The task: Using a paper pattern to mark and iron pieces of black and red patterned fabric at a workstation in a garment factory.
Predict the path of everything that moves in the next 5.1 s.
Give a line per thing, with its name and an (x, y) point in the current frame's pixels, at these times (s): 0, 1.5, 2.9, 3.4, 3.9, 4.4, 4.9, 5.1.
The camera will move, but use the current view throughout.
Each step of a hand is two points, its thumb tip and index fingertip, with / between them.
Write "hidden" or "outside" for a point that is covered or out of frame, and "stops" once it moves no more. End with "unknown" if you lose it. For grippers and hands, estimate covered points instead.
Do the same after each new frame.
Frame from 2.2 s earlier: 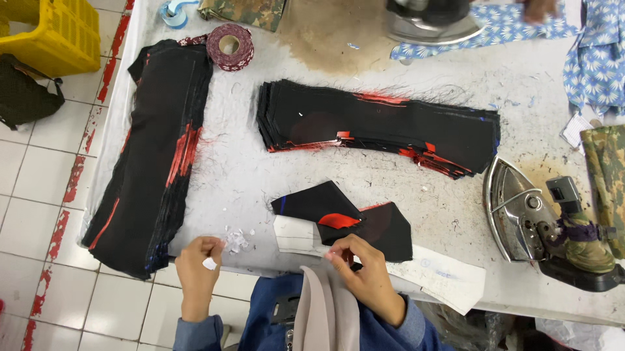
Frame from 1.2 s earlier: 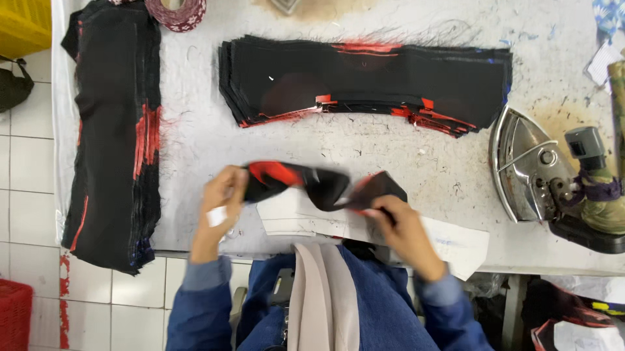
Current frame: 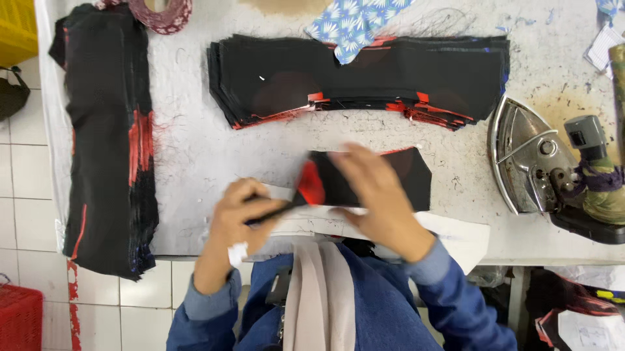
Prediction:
black and red fabric piece: (332, 180) (340, 182) (338, 164) (339, 169) (329, 192) stops
white paper pattern: (363, 226) (363, 226) (363, 226) (363, 226) (359, 222) (337, 168) stops
left hand: (286, 211)/(285, 205) (249, 173)/(227, 171) (258, 159)/(254, 158) (236, 179)/(230, 174) (262, 223)/(253, 217) (245, 167)/(232, 166) stops
right hand: (333, 208)/(333, 156) (462, 188)/(466, 200) (408, 176)/(412, 171) (475, 206)/(481, 202) (468, 248)/(478, 242) (451, 168)/(460, 185) (452, 173)/(459, 182) (453, 175)/(458, 182)

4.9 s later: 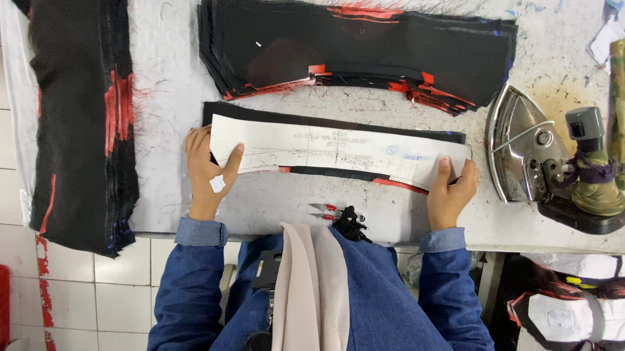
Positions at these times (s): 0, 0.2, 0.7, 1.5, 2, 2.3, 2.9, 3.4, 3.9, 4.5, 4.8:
left hand: (244, 144)/(226, 139) (241, 143)/(226, 140) (239, 145)/(226, 142) (257, 178)/(253, 157) (259, 174)/(255, 154) stops
right hand: (448, 159)/(453, 168) (448, 161)/(452, 168) (443, 161)/(450, 168) (400, 194)/(414, 177) stops

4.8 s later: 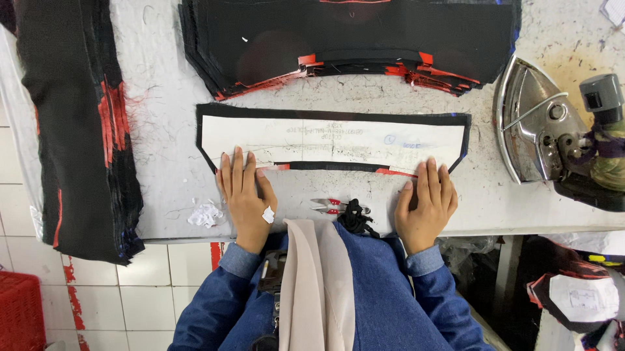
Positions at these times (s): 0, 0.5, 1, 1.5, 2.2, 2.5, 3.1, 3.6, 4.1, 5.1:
red thread snips: (332, 207) (332, 207) (332, 207) (332, 207) (340, 211) (408, 202) (388, 199) (378, 189) (378, 189) (397, 203)
left hand: (258, 172)/(253, 156) (259, 172)/(253, 155) (253, 175)/(240, 153) (213, 184)/(197, 170) (251, 156)/(241, 142) (366, 175)/(378, 163) (377, 179)/(394, 167) (376, 178)/(393, 167) (376, 178)/(391, 167) (264, 167)/(266, 156)
right hand: (410, 182)/(421, 163) (411, 182)/(419, 164) (404, 184)/(419, 174) (409, 186)/(418, 174) (341, 222)/(343, 205) (404, 197)/(409, 196) (398, 194)/(376, 201) (387, 183)/(371, 196) (386, 182)/(374, 197) (401, 189)/(383, 209)

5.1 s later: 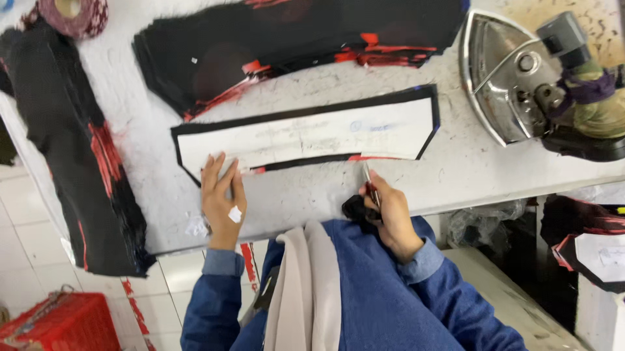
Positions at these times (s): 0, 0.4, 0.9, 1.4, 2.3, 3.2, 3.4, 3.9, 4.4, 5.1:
black and red fabric piece: (309, 161) (309, 161) (309, 161) (309, 161) (309, 161) (309, 161) (309, 161) (328, 159) (312, 158) (306, 161)
red thread snips: (371, 185) (319, 194) (256, 187) (250, 183) (250, 182) (255, 189) (266, 203) (251, 209) stops
steam iron with cloth-wrapped handle: (532, 86) (532, 86) (532, 86) (532, 86) (532, 86) (532, 86) (532, 86) (532, 86) (532, 86) (544, 88)
left hand: (237, 172)/(236, 161) (243, 168)/(236, 155) (240, 169)/(230, 159) (239, 169)/(228, 159) (238, 169)/(227, 158) (241, 171)/(230, 159) (242, 172)/(234, 158) (335, 170)/(336, 154) (340, 156)/(337, 155) (347, 156)/(327, 149)
right hand: (373, 171)/(359, 193) (326, 176)/(310, 193) (260, 184)/(253, 206) (254, 180)/(247, 203) (255, 178)/(248, 202) (257, 186)/(254, 206) (251, 207)/(272, 202) (370, 164)/(360, 158) (358, 149)/(359, 149) (550, 27)/(559, 38)

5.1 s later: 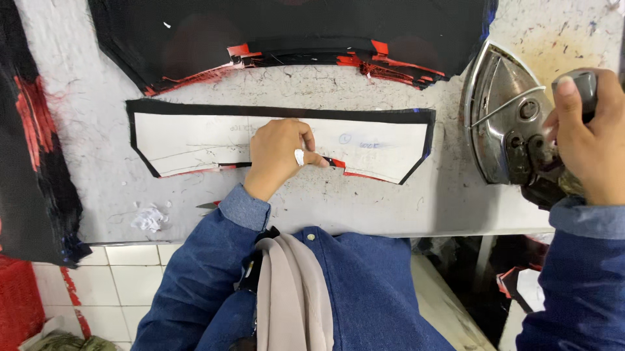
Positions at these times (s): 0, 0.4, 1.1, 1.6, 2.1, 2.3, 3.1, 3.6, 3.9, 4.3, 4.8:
steam iron with cloth-wrapped handle: (532, 132) (485, 168) (389, 182) (426, 167) (363, 182) (370, 178) (344, 186) (357, 168) (360, 169) (290, 176) (303, 154)
left hand: (329, 166)/(309, 154) (324, 162)/(307, 153) (290, 178)/(269, 148) (288, 163)/(268, 144) (257, 140)/(257, 146) (266, 173)/(242, 144) (250, 153)/(238, 141) (233, 166)/(208, 147) (229, 164)/(209, 144) (169, 155)/(154, 144) (167, 157)/(143, 157)
right hand: (564, 78)/(566, 90) (482, 201)/(488, 167) (330, 201)/(364, 189) (399, 161)/(425, 161) (295, 210)/(331, 197) (307, 199)/(339, 183) (267, 225)/(303, 208) (286, 191)/(322, 169) (300, 197)/(333, 180) (203, 205)/(242, 192) (213, 184)/(256, 158)

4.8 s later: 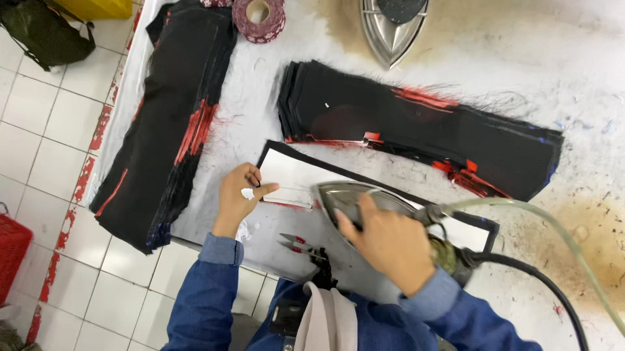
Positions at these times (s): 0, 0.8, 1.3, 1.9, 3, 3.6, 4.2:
black and red fabric piece: (376, 181) (376, 181) (376, 181) (376, 181) (415, 152) (417, 127) (417, 127)
white paper pattern: (369, 191) (369, 191) (373, 203) (357, 238) (409, 285) (409, 285) (396, 238)
steam iron with cloth-wrapped handle: (383, 222) (609, 293) (602, 280) stops
left hand: (276, 188)/(259, 181) (279, 189)/(263, 180) (301, 179)/(293, 161) (284, 186)/(279, 168) (293, 116)/(288, 130) (260, 123)/(252, 113) (242, 233)/(223, 221)
right hand: (334, 221)/(366, 212) outside (422, 222)/(458, 217) (466, 265)/(469, 263) (547, 198)/(563, 201) (492, 188)/(495, 184) (422, 246)/(426, 255)

